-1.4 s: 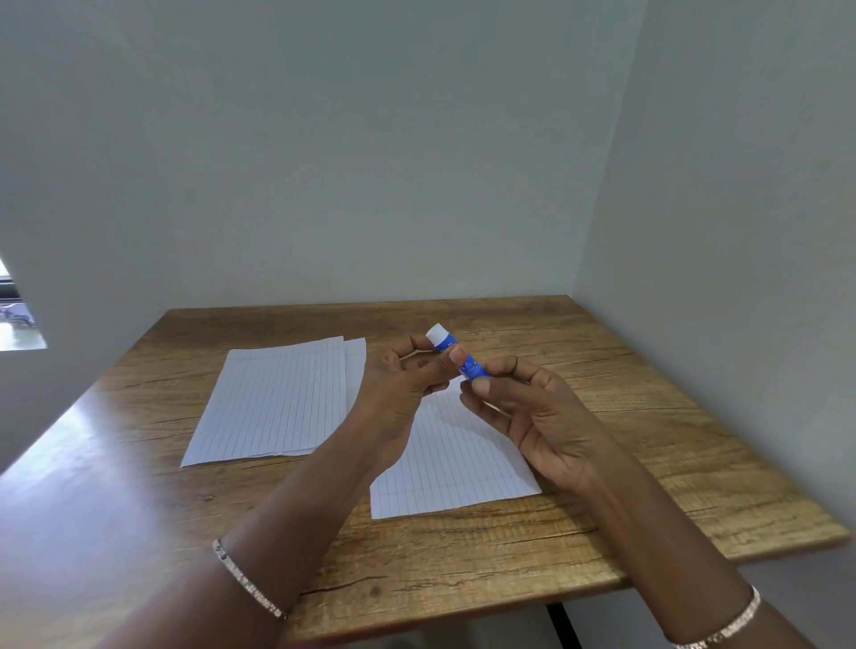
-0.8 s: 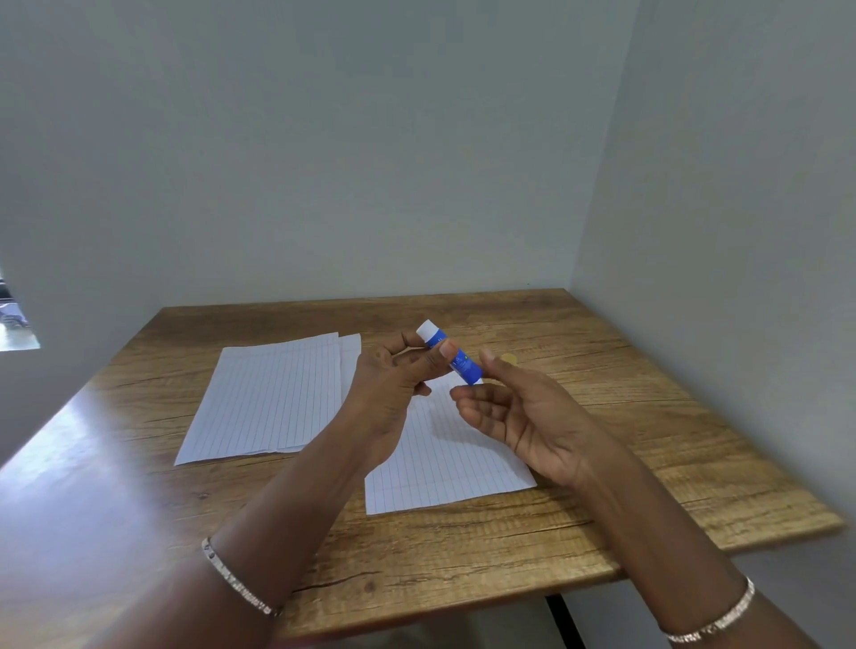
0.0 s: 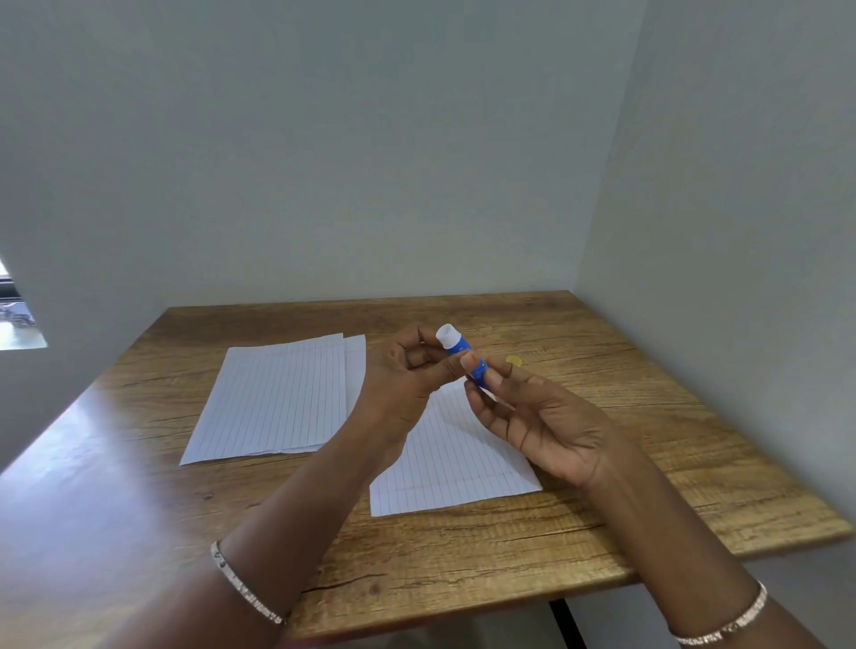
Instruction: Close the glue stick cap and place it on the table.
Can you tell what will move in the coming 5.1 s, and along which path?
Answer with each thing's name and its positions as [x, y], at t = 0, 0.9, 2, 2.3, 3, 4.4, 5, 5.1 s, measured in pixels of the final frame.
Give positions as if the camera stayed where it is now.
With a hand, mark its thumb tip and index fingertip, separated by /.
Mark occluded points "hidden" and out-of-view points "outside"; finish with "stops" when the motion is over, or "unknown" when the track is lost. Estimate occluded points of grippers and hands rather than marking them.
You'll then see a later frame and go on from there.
blue glue stick: [464, 355] [480, 368] [464, 350] [460, 350] [452, 368] [461, 373] [468, 392] [464, 388]
yellow glue stick cap: [514, 361] [514, 361] hidden hidden [503, 335] [479, 337] [485, 357] [478, 354]
left hand: [473, 363]/[459, 345] [489, 378]/[478, 357] [468, 355]/[457, 337] [462, 349]/[451, 335] [468, 369]/[463, 349] [468, 363]/[473, 367] [472, 379]/[479, 382] [471, 376]/[477, 381]
right hand: [490, 367]/[475, 367] [490, 363]/[465, 362] [497, 357]/[468, 366] [495, 353]/[480, 365] [504, 341]/[508, 327] [453, 408]/[478, 330] [450, 426]/[484, 350] [445, 425]/[478, 344]

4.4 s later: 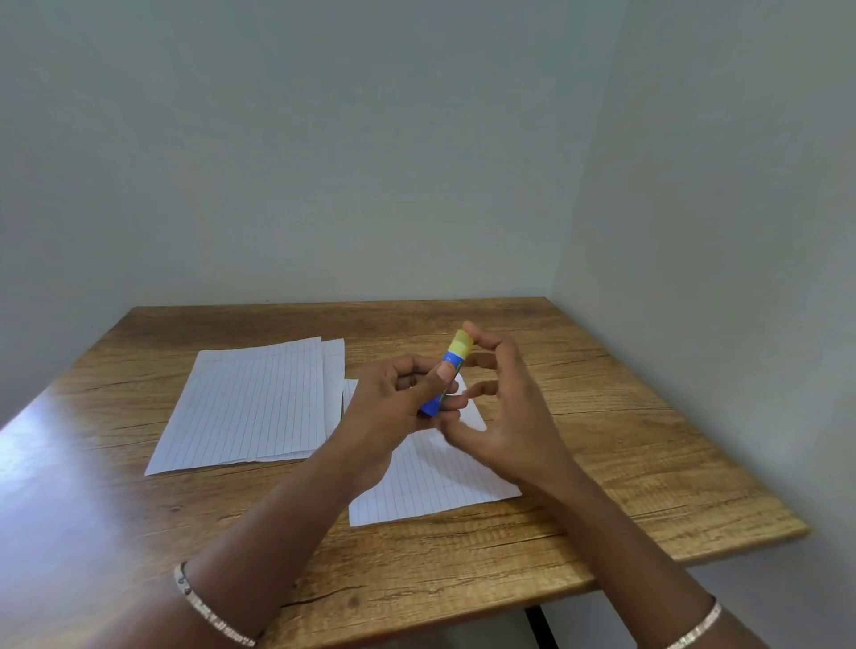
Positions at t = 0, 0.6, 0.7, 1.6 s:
blue glue stick: [443, 380] [450, 399] [446, 395] [517, 406]
yellow glue stick cap: [461, 344] [468, 365] [461, 363] [528, 376]
left hand: [450, 370]/[455, 373] [455, 386]/[461, 389] [453, 383]/[459, 387] [442, 447]/[436, 436]
right hand: [434, 415]/[460, 337] [432, 433]/[466, 357] [427, 433]/[460, 351] [519, 388]/[523, 381]

